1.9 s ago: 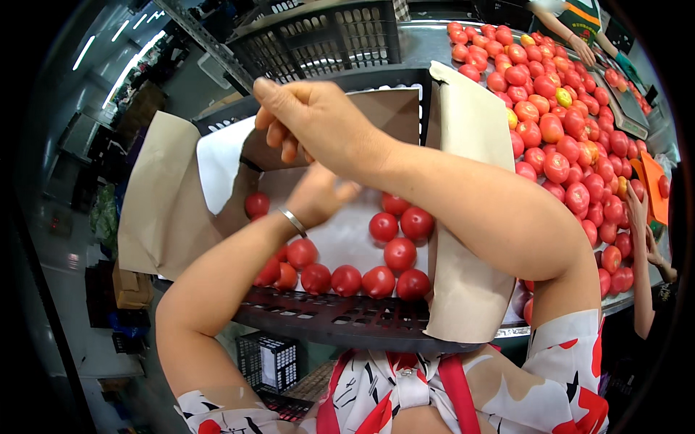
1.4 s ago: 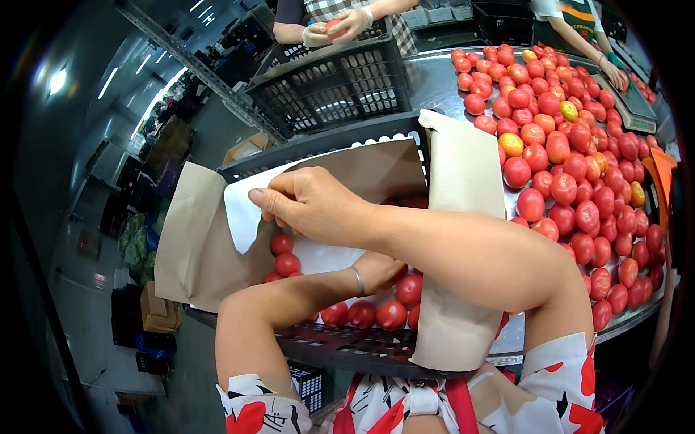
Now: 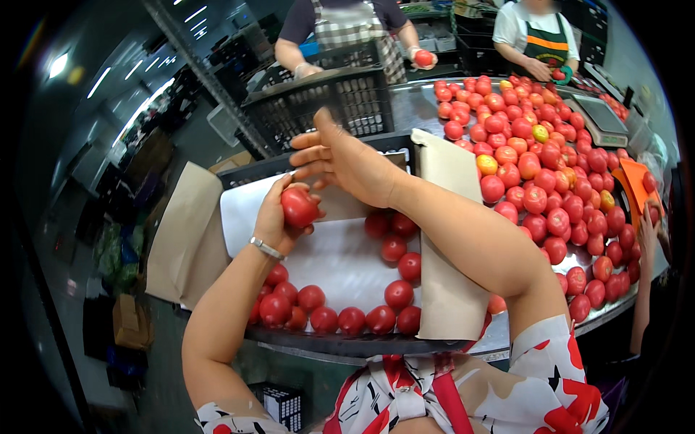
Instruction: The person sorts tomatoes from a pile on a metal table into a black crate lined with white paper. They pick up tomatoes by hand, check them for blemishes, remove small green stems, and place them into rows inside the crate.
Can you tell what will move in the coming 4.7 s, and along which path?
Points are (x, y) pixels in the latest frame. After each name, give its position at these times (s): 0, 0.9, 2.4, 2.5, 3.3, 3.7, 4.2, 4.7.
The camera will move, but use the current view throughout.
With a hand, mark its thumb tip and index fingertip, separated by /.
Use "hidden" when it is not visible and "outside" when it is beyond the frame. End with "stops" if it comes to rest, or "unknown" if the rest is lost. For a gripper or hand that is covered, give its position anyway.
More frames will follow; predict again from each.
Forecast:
red tomato: (299, 207) (305, 208) (458, 132) (475, 136) hidden hidden hidden hidden
red tomato: (311, 297) (311, 297) (311, 297) (311, 297) (306, 299) (341, 250) (274, 182) (301, 193)
left hand: (287, 176)/(305, 186) (294, 170)/(314, 185) (330, 268)/(323, 269) (330, 276)/(323, 273) (301, 311)/(305, 288) (338, 264)/(335, 240) (247, 163)/(274, 171) (277, 164)/(301, 184)
right hand: (324, 113)/(293, 149) (398, 103)/(336, 118) (465, 120)/(443, 123) (483, 122)/(463, 123) (519, 108)/(506, 108) (361, 48)/(349, 66) (372, 95)/(352, 109) (307, 162)/(315, 139)

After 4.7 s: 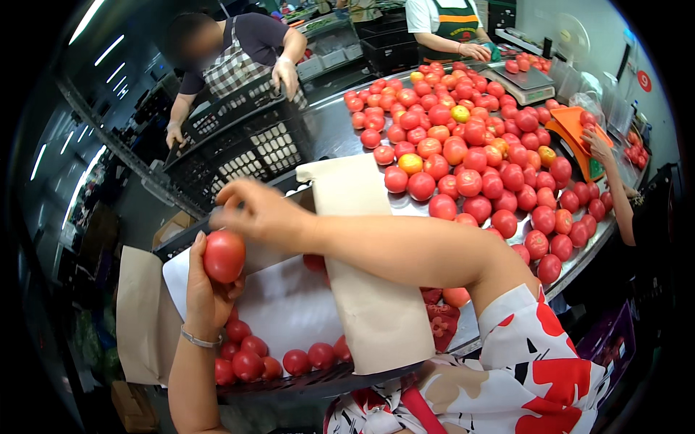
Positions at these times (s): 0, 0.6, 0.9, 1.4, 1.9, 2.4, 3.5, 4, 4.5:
red tomato: (224, 256) (224, 219) (406, 119) hidden hidden hidden hidden hidden hidden
red tomato: (335, 278) (335, 278) (335, 278) (335, 278) (306, 264) (268, 246) (269, 168) (276, 202) (258, 240)
left hand: (196, 232)/(225, 243) (211, 244)/(228, 259) (245, 250)/(253, 266) (277, 277)/(276, 280) (327, 298)/(327, 285) (258, 223)/(273, 235) (348, 288)/(345, 275) (326, 297)/(323, 273) (219, 224)/(250, 237)
right hand: (219, 225)/(224, 196) (207, 241)/(204, 213) (418, 98)/(405, 102) (369, 62)/(360, 72) (265, 271)/(274, 266) (261, 222)/(246, 204) (270, 134)/(261, 166) (246, 195)/(251, 190) (261, 261)/(252, 229)

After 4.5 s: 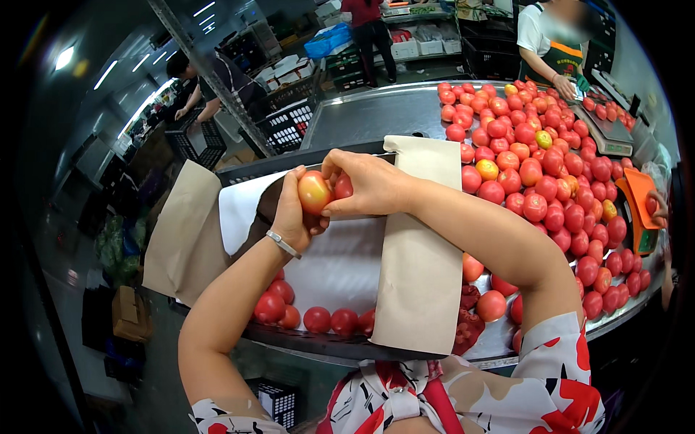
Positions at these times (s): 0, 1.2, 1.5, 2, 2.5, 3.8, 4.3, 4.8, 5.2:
red tomato: (343, 187) (421, 156) (536, 162) hidden hidden hidden hidden hidden hidden
orange-red tomato: (314, 192) (390, 101) hidden hidden hidden hidden hidden hidden hidden
red tomato: (390, 297) (390, 297) (390, 297) (390, 297) (390, 297) (317, 199) (310, 178) (324, 157) (438, 102)
left hand: (299, 164)/(326, 185) (311, 173)/(331, 196) (341, 195)/(347, 210) (397, 235)/(402, 220) (397, 266)/(403, 256) (304, 181)/(327, 190) (292, 169)/(325, 171) (301, 161)/(320, 170) (319, 188)/(331, 191)
right hand: (330, 210)/(331, 178) (409, 106)/(374, 108) (551, 138)/(546, 140) (510, 71)/(517, 73) (302, 205)/(303, 203) (326, 182)/(322, 171) (316, 190)/(312, 156) (322, 136)/(317, 153) (453, 87)/(430, 96)

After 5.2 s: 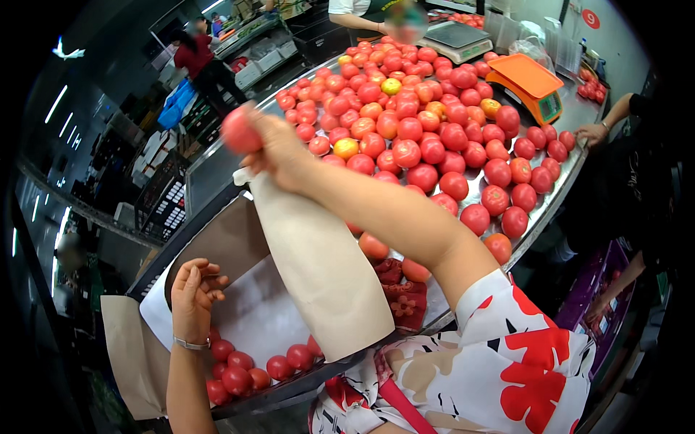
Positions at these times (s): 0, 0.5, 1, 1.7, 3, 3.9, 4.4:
red tomato: (242, 129) (414, 120) hidden hidden hidden hidden hidden
red tomato: (305, 289) (305, 289) (305, 289) (305, 289) (180, 299) (160, 289) (181, 284)
left hand: (192, 266)/(204, 262) (207, 267)/(217, 264) (240, 271)/(246, 267) (301, 314)/(295, 275) (168, 275)/(188, 269) (138, 276)/(180, 281) (160, 265)/(198, 274)
right hand: (249, 107)/(241, 125) (422, 109)/(410, 118) (291, 56)/(271, 70) (188, 311)/(185, 313) (203, 310)/(172, 276) (181, 296)/(166, 256) (192, 302)/(174, 264)

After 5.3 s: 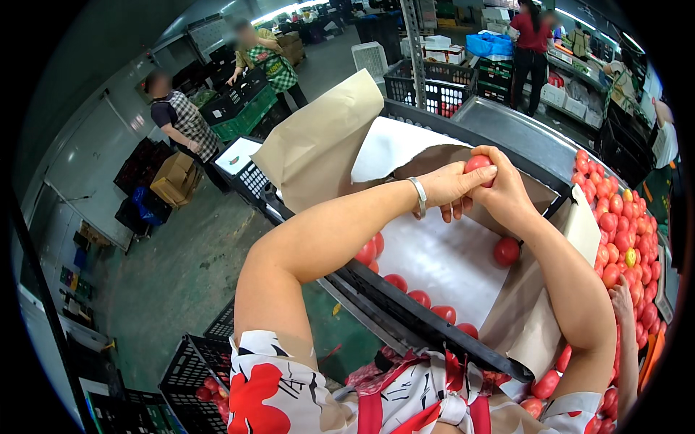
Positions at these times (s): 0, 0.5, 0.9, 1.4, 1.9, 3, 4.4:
red tomato: (478, 168) (482, 168) (478, 174) (474, 173) (480, 171) (472, 167) (466, 156)
left hand: (497, 167)/(479, 194) (486, 150)/(485, 182) (485, 155)/(483, 170) (484, 157)/(479, 166) (484, 149)/(481, 162) (481, 144)/(471, 160) (452, 123)/(465, 156)
right hand: (472, 185)/(477, 153) (469, 184)/(486, 141) (463, 193)/(481, 143) (460, 194)/(477, 151) (462, 194)/(481, 154) (458, 191)/(478, 147) (448, 178)/(466, 133)

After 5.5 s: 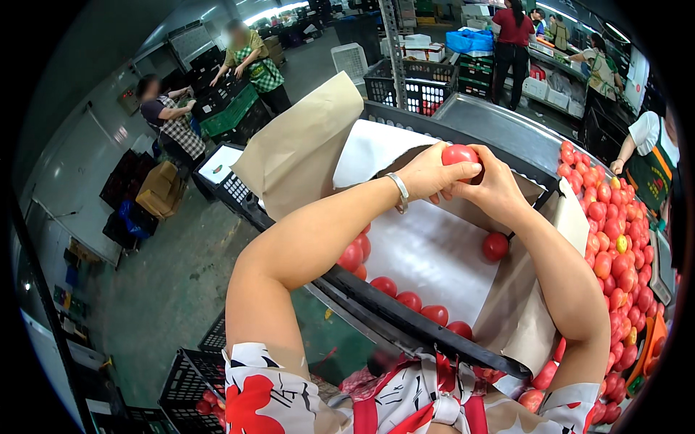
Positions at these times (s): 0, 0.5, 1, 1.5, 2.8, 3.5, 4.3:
red tomato: (459, 162) (462, 163) (462, 159) (463, 163) (449, 161) (195, 205) hidden
left hand: (478, 168)/(460, 164) (477, 171)/(458, 165) (476, 162)/(458, 165) (477, 158)/(462, 166) (444, 130)/(458, 158) (170, 200)/(203, 188) (191, 395)/(197, 400)
right hand: (454, 186)/(465, 154) (455, 187)/(465, 152) (452, 185)/(465, 151) (451, 188)/(466, 153) (440, 185)/(456, 147) (438, 219)/(440, 215) (433, 277)/(434, 267)

